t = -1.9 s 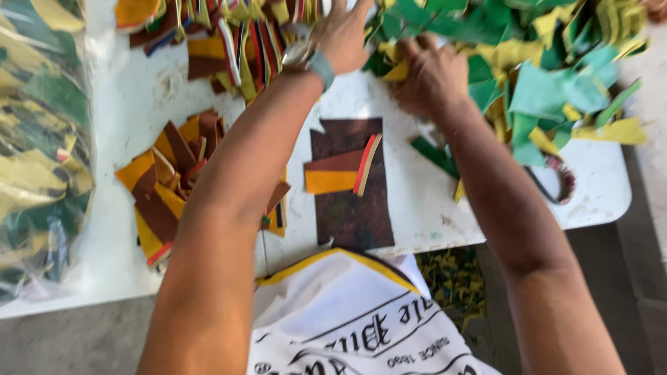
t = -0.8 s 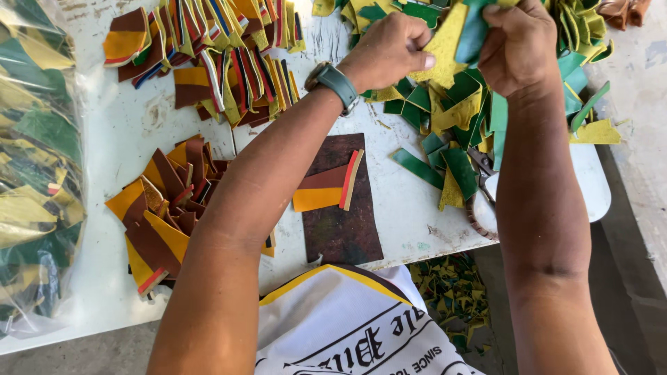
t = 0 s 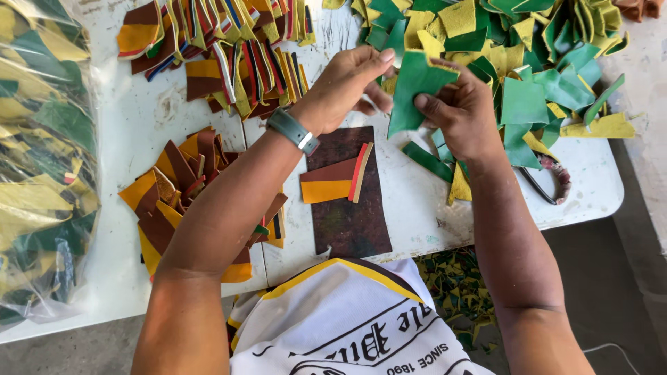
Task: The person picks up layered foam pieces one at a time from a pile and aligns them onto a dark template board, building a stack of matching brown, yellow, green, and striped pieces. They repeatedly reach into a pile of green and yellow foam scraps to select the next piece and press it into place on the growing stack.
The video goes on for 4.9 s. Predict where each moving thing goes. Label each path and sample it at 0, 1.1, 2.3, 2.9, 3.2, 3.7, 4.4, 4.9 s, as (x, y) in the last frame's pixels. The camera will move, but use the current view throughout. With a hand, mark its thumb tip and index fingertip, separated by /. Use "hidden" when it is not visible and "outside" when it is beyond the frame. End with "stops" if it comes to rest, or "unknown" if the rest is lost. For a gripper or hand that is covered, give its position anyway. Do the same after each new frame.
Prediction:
angular green foam piece with pointed corner: (417, 89) (406, 102) (384, 180) (383, 173) (380, 176) (382, 177) (378, 177) (392, 170)
left hand: (388, 62)/(388, 78) (365, 99)/(365, 106) (338, 199)/(355, 173) (338, 198)/(356, 173) (340, 198)/(358, 172) (332, 183)/(362, 165) (337, 197)/(363, 161) (340, 189)/(362, 156)
right hand: (418, 99)/(425, 63) (432, 100)/(420, 74) (403, 181)/(401, 164) (401, 177)/(403, 159) (399, 179)/(399, 160) (405, 177)/(406, 145) (383, 214)/(403, 155) (386, 206)/(397, 143)

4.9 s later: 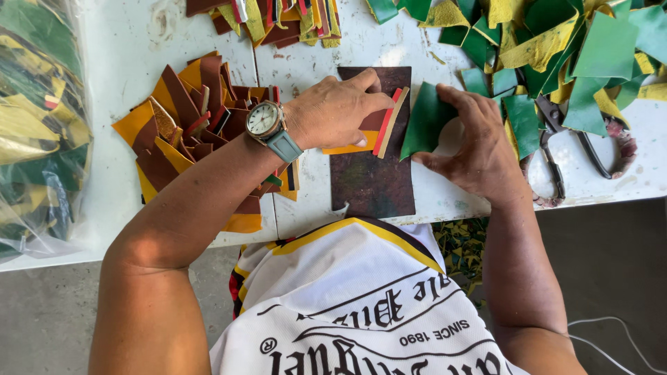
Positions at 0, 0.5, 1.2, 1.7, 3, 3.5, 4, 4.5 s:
angular green foam piece with pointed corner: (425, 121) (408, 125) (452, 150) (458, 118) (474, 100) stops
left hand: (361, 138)/(392, 101) (360, 139)/(389, 103) (357, 142)/(389, 99) (360, 144)/(388, 101) (357, 142)/(387, 100) (358, 144)/(384, 100) (359, 145)/(386, 101) (488, 11)/outside
right hand: (413, 162)/(439, 87) (393, 171)/(426, 87) (441, 188)/(450, 135) (446, 156)/(451, 111) outside outside outside outside/(582, 10)

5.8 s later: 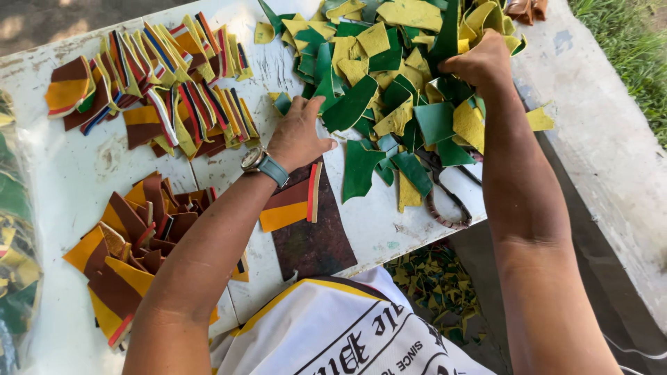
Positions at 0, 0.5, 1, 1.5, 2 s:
bunch of green and yellow foam scraps: (464, 36) (446, 50) (429, 64) (411, 78) (408, 79)
small green and yellow foam scrap: (280, 102) (272, 99) (261, 88) stops
left hand: (334, 145)/(320, 96) (335, 136)/(318, 90) (328, 32)/(339, 23) (351, 85)/(346, 75) (376, 125)/(391, 89)

